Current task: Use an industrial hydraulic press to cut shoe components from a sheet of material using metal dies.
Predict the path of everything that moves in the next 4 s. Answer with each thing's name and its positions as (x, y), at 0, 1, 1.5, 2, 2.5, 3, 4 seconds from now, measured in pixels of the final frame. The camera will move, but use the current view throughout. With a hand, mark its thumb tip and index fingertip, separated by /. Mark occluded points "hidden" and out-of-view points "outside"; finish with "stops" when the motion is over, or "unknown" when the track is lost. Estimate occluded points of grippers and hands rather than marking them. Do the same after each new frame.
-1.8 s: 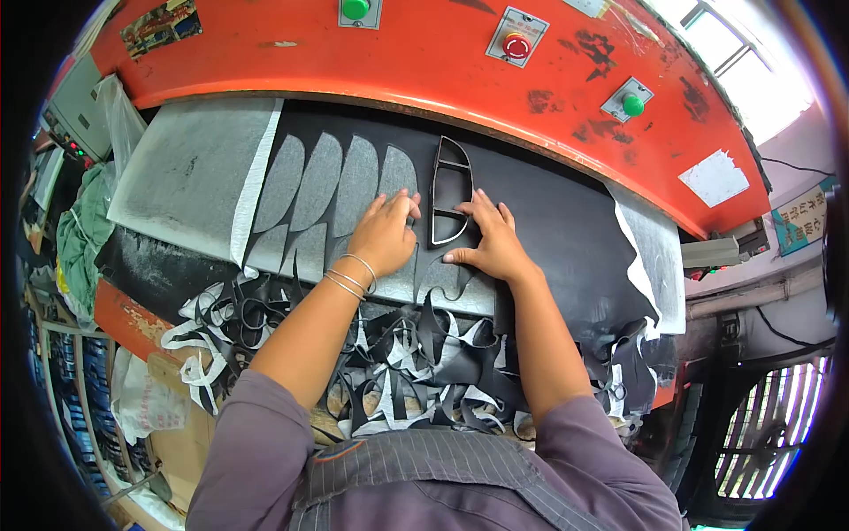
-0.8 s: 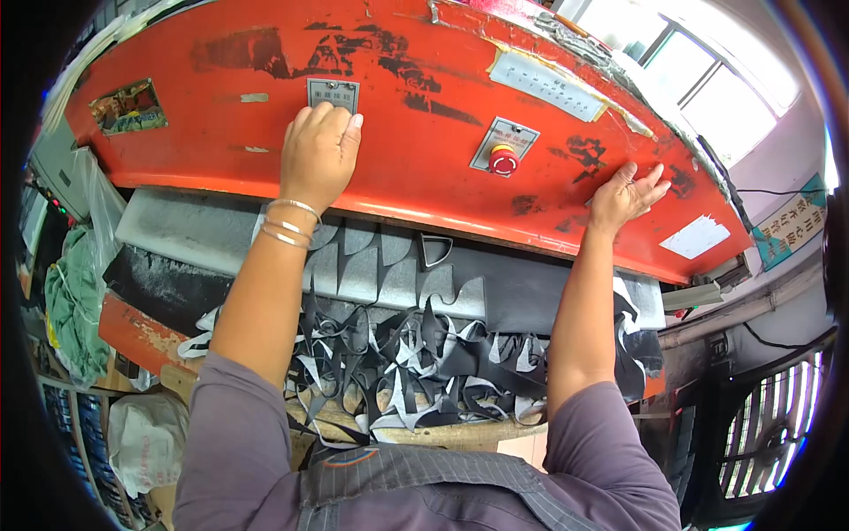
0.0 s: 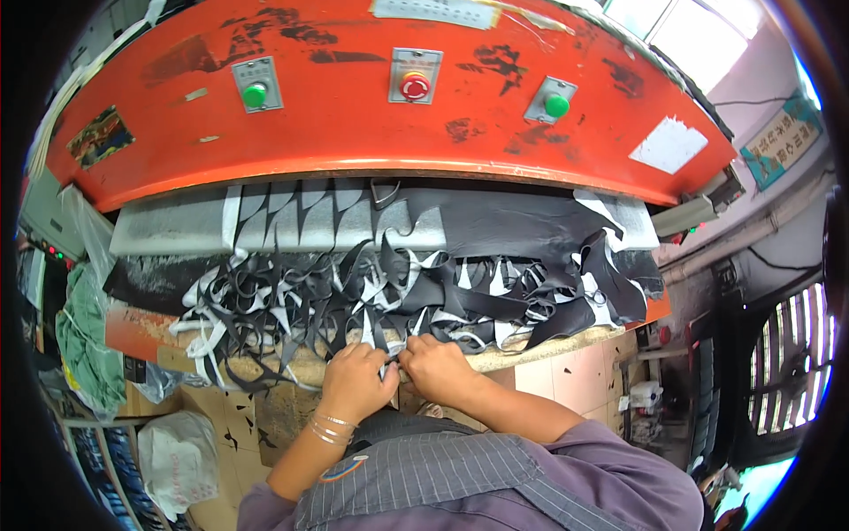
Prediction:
curved metal cutting die: (385, 192) (423, 164) (407, 197) (427, 223) (425, 176) (426, 179) hidden
stack of cut black-and-grey shoe pieces: hidden hidden hidden (397, 234) (445, 258) (437, 259) (317, 246)
left hand: (393, 367)/(386, 362) (394, 199)/(393, 186) (389, 188)/(413, 192) (421, 232)/(393, 205) (436, 276)/(418, 235) (433, 279)/(413, 228) (351, 261)/(328, 225)
right hand: (409, 378)/(410, 361) (426, 220)/(438, 184) (433, 271)/(428, 218) (427, 263)/(435, 243) (430, 218)/(441, 189) (437, 240)/(439, 200) (456, 332)/(467, 302)

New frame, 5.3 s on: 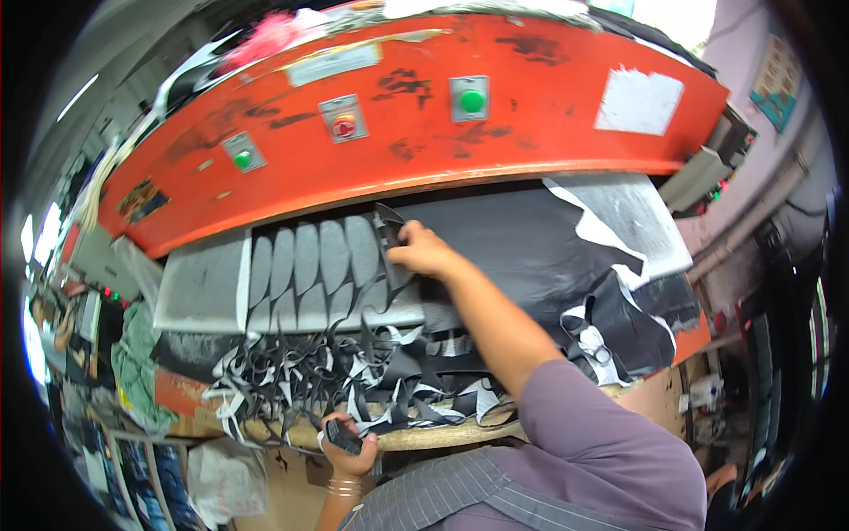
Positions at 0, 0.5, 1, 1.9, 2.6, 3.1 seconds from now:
curved metal cutting die: (391, 243) (323, 529) outside outside outside outside
stack of cut black-and-grey shoe pieces: (342, 435) (333, 435) outside outside hidden hidden
left hand: (373, 436)/(345, 418) (353, 438)/(363, 423) outside outside outside outside
right hand: (393, 257)/(404, 235) (400, 476)/(381, 451) (405, 496)/(396, 476) outside (461, 464)/(443, 457) (483, 511)/(466, 503)

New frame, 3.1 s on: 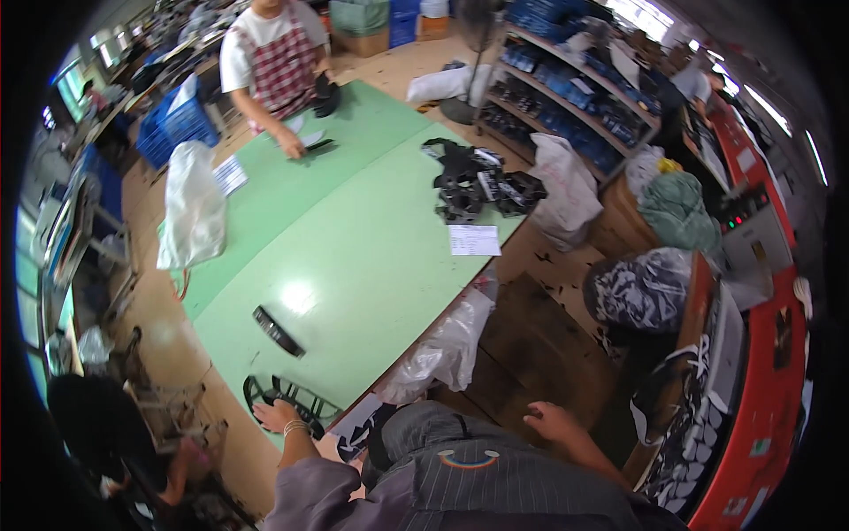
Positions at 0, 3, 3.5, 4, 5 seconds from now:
curved metal cutting die: (279, 331) hidden (662, 424) (695, 480) (650, 502)
left hand: (274, 402)/(255, 404) (631, 340)/(648, 351) (660, 395)/(657, 413) (675, 487)/(672, 479) (699, 458)/(694, 457)
right hand: (524, 419)/(531, 406) (627, 415)/(615, 413) outside/(710, 528) unknown

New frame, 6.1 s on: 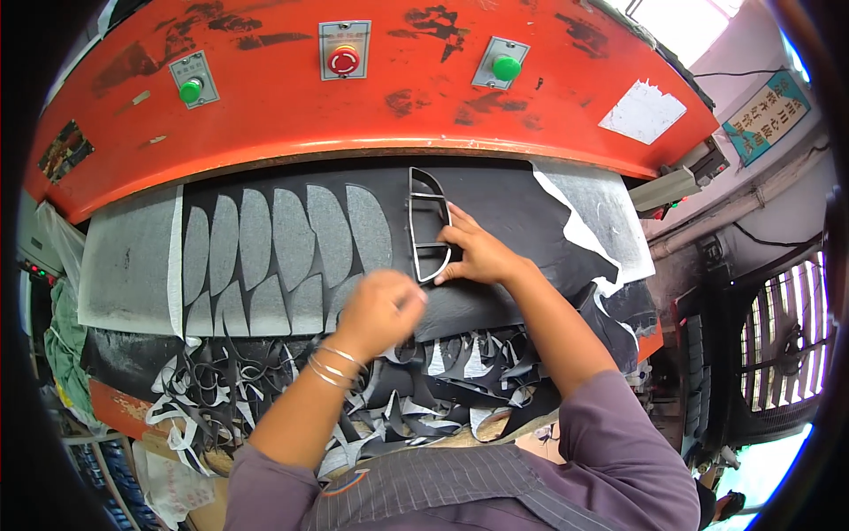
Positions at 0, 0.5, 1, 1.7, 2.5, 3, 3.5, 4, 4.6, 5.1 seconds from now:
curved metal cutting die: (428, 226) (404, 223) (405, 246) hidden hidden hidden hidden (484, 225) (443, 227) (449, 255)
left hand: (421, 309)/(416, 307) (383, 285)/(384, 266) (237, 211)/(242, 216) (412, 449)/(391, 423) (478, 347)/(467, 333) (491, 325)/(483, 316) (478, 423)/(459, 412) (413, 416)/(395, 417) (416, 277)/(415, 258) (230, 199)/(234, 205)
right hand: (439, 285)/(439, 246) (425, 281)/(419, 242) (479, 207)/(504, 177) (426, 437)/(425, 418) (498, 255)/(492, 242) (468, 132)/(485, 120) (463, 188)/(466, 157) (473, 231)/(486, 213) (447, 285)/(449, 237) (502, 222)/(525, 183)

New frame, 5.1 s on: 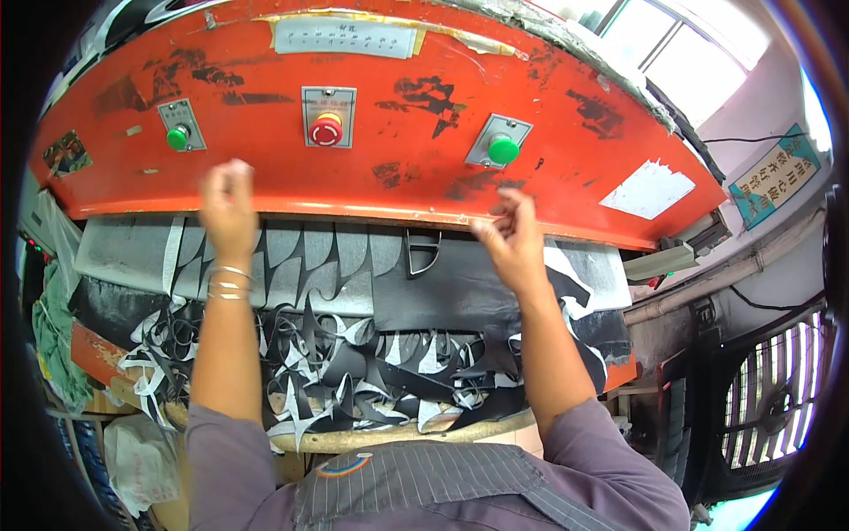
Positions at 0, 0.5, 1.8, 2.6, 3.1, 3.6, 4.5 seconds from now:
curved metal cutting die: (423, 251) hidden (478, 224) (448, 237) (448, 253) (448, 253) (493, 222)
left hand: (250, 168)/(251, 176) (376, 418)/(363, 401) (430, 267)/(425, 256) (415, 263)/(415, 245) (150, 150)/(156, 164) (437, 436)/(411, 417) (450, 278)/(445, 270)
right hand: (472, 226)/(499, 196) (416, 430)/(429, 402) (467, 245)/(484, 232) (435, 290)/(455, 243) (479, 180)/(512, 177) (443, 427)/(448, 404) (483, 249)/(495, 232)

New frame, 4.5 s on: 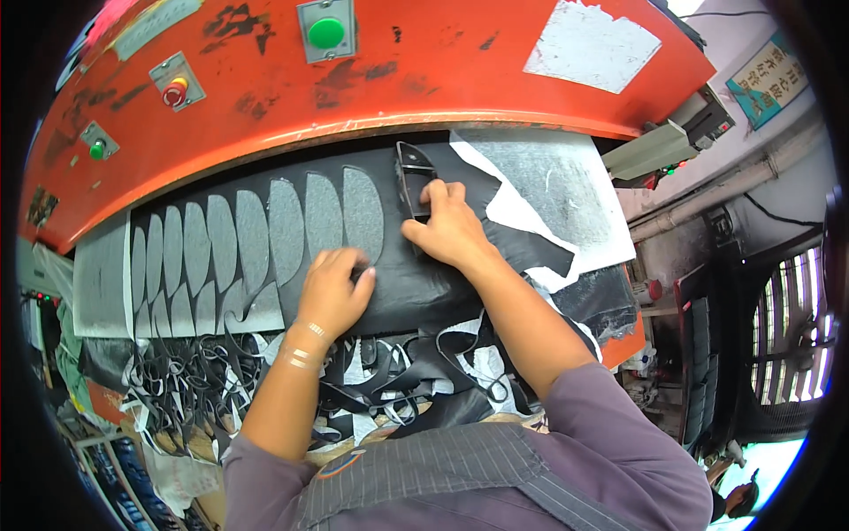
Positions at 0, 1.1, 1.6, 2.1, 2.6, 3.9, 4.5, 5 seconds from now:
curved metal cutting die: (415, 192) (401, 255) (401, 255) (401, 255) (424, 214) (448, 213) hidden hidden
cut black-and-grey shoe piece: hidden hidden hidden hidden hidden (421, 376) (56, 293) (323, 430)
left hand: (370, 276)/(363, 267) (91, 260)/(69, 260) (365, 467)/(360, 459) (372, 445)/(356, 448) (407, 296)/(398, 282) (408, 396)/(409, 381) (60, 267)/(66, 258) (319, 439)/(307, 419)
right hand: (408, 230)/(428, 201) (303, 201)/(344, 142) (405, 469)/(404, 446) (398, 434)/(408, 412) (420, 239)/(438, 211) (444, 279)/(458, 227) (289, 198)/(327, 161) (391, 444)/(396, 422)

